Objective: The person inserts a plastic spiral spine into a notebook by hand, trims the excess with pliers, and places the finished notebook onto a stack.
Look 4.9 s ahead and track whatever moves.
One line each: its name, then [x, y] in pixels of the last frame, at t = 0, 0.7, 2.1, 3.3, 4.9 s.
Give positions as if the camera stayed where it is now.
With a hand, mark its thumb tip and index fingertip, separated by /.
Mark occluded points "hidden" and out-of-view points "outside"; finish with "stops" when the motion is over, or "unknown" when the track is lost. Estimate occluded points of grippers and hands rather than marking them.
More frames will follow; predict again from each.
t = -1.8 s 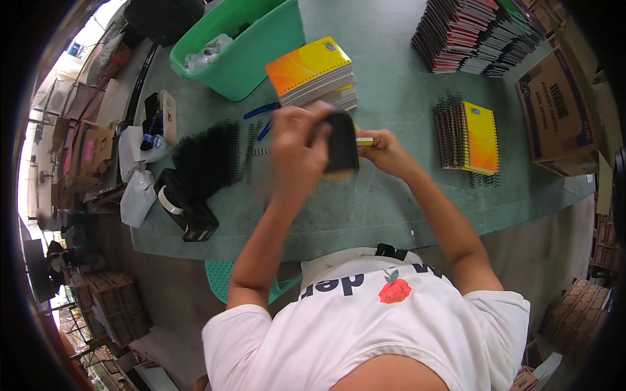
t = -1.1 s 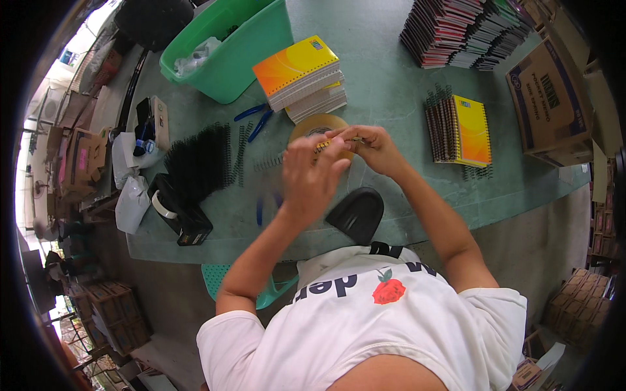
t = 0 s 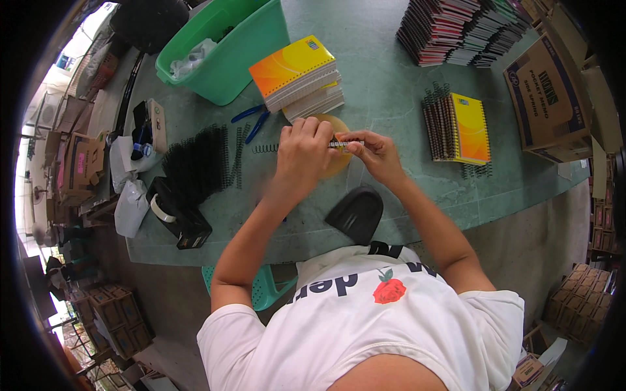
yellow-orange notebook: [336, 147] [313, 151] [452, 127] stops
yellow-orange notebook: [291, 65] [291, 65] [291, 65] [288, 71] [324, 136]
small bunch of black spiral coils: hidden hidden hidden [202, 166] [238, 171]
left hand: [339, 148]/[331, 130] [358, 146]/[361, 137] [314, 149]/[301, 137] [212, 165]/[209, 170] [252, 148]/[245, 150]
right hand: [349, 147]/[342, 134] [355, 146]/[353, 139] [429, 102]/[423, 90] [279, 88]/[262, 86] [313, 134]/[309, 126]

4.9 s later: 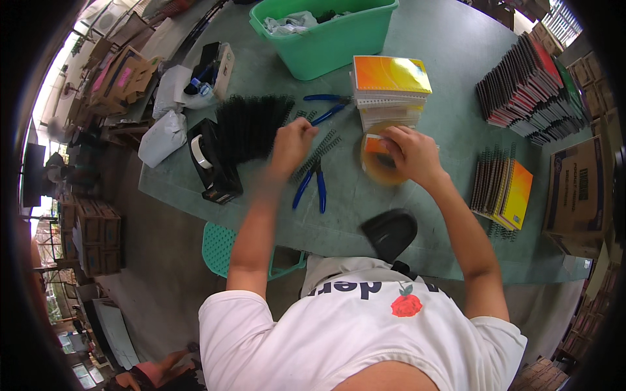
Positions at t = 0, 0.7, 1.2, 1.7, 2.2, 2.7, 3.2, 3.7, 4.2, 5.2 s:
black rubber pad: [390, 233] [390, 233] [390, 233] [390, 233] [390, 233] [390, 233] [396, 236] [380, 190] [365, 151] [347, 124]
yellow-orange notebook: [393, 149] [394, 143] [396, 148] [398, 151] [398, 148] [394, 145] [393, 147] [395, 149] [397, 161] [390, 143]
black spiral coil: hidden [336, 132] [331, 150] [323, 156] [327, 145] [340, 130] [345, 126] [347, 129] [355, 129] [372, 129]
small bunch of black spiral coils: [311, 147] [306, 127] stops
left hand: [317, 131]/[309, 129] [338, 133]/[333, 125] [341, 155]/[341, 141] [360, 144]/[355, 139] [357, 145]/[348, 137] outside [390, 227]/[396, 202] [367, 183]/[371, 157] [354, 134]/[345, 110] [322, 112]/[311, 86]
right hand: [385, 143]/[384, 135] [364, 143]/[377, 133] [368, 145]/[377, 138] [365, 147]/[372, 144] [368, 137]/[369, 129] [368, 139]/[372, 129] [376, 138]/[379, 129] [385, 141]/[387, 132] [396, 169]/[399, 150] [405, 145]/[406, 134]

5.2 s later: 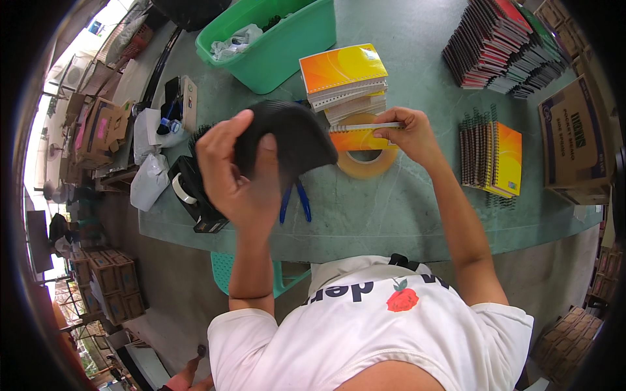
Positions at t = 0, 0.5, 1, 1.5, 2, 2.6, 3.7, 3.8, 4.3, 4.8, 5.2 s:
black rubber pad: [291, 142] [329, 165] [350, 210] [346, 208] [334, 174] [320, 147] [347, 157] [366, 189] [367, 208] stops
yellow-orange notebook: [362, 137] [361, 150] [367, 151] [364, 150] [362, 149] [372, 153] [376, 154] [368, 151] [369, 150] [368, 157] [381, 154]
black spiral coil: [337, 128] [314, 144] [305, 148] [314, 144] [346, 144] [351, 146] [338, 146] [336, 146] [325, 141] [340, 152] [359, 151]
left hand: [265, 136]/[245, 116] [315, 159]/[317, 139] [350, 197]/[356, 180] [345, 195]/[350, 178] [322, 164]/[322, 146] [333, 158]/[342, 145] [349, 162]/[355, 146] [352, 162]/[358, 146] [362, 156]/[367, 140] [368, 175]/[371, 159] [377, 158]/[373, 145]
right hand: [376, 136]/[375, 124] [376, 148]/[372, 138] [345, 152]/[349, 141] [348, 147]/[350, 141] [368, 146]/[368, 138] [380, 156]/[372, 142] [375, 159]/[367, 147] [375, 157]/[366, 145] [376, 160]/[364, 146] [374, 158]/[364, 146] [388, 156]/[382, 143]

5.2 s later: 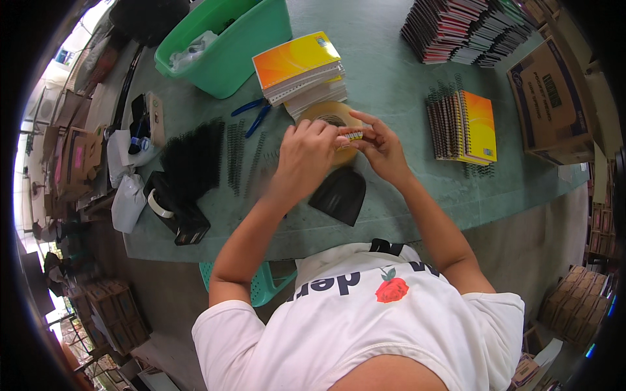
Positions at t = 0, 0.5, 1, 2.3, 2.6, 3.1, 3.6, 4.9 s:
yellow-orange notebook: [344, 139] [316, 144] [316, 145] [483, 128] [476, 130] [468, 124] stops
black spiral coil: [323, 140] [310, 138] [310, 139] [463, 125] [455, 128] hidden hidden hidden
left hand: [342, 143]/[336, 131] [361, 142]/[363, 129] [358, 146]/[360, 138] unknown
right hand: [354, 141]/[346, 129] [357, 141]/[356, 134] [362, 145]/[361, 138] [493, 125]/[495, 113] [486, 128]/[490, 109] [414, 71]/[414, 47] [294, 87]/[260, 82] [297, 58]/[282, 44]

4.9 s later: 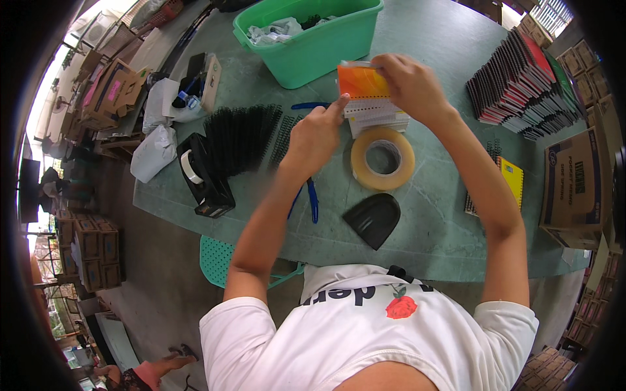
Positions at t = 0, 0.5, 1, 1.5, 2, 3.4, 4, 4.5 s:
black rubber pad: [373, 219] [373, 219] [373, 219] [373, 219] [373, 219] [370, 211] [329, 170] [348, 163]
yellow-orange notebook: [372, 82] [385, 151] [392, 154] [391, 156] [392, 155] [378, 160] [379, 179] [380, 158]
black spiral coil: hidden [323, 168] [334, 162] [334, 156] [335, 149] [336, 154] [339, 198] [336, 183]
left hand: [335, 123]/[342, 98] [343, 183]/[338, 141] [358, 155]/[353, 149] [349, 148]/[345, 145] [347, 158]/[340, 150] [370, 198]/[376, 184] [334, 157]/[338, 147] [334, 151]/[342, 135]
right hand: [381, 80]/[372, 62] [371, 157]/[370, 146] [360, 150]/[366, 146] [363, 150]/[365, 145] [361, 148]/[360, 138] [395, 162]/[393, 152] [386, 191]/[383, 183] [391, 166]/[388, 156]

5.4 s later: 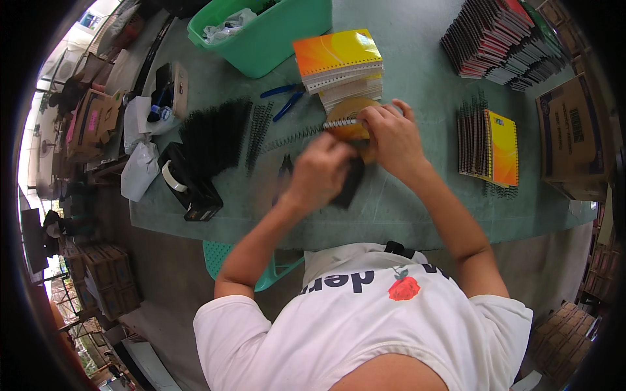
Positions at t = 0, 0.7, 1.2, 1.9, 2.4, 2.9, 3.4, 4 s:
black rubber pad: [347, 182] [348, 200] [348, 200] [357, 202] [343, 184] [355, 162] [348, 130] [378, 147]
yellow-orange notebook: [356, 129] [353, 132] [354, 132] [354, 132] [368, 134] [375, 140] [375, 139] [382, 145]
black spiral coil: [305, 133] [314, 130] [313, 129] [319, 118] [322, 111] [333, 121] [366, 133] hidden
left hand: [345, 167]/[349, 152] [320, 136]/[315, 121] [323, 131]/[309, 130] [354, 198]/[354, 171] [336, 160]/[348, 143] [343, 146]/[347, 132] [343, 133]/[346, 114] [355, 131]/[363, 110]
right hand: [366, 128]/[363, 118] [354, 130]/[349, 116] [351, 129]/[348, 120] [353, 127]/[354, 124] [379, 133]/[375, 122] [375, 140]/[370, 128] [375, 143]/[374, 132] [377, 152]/[367, 135]

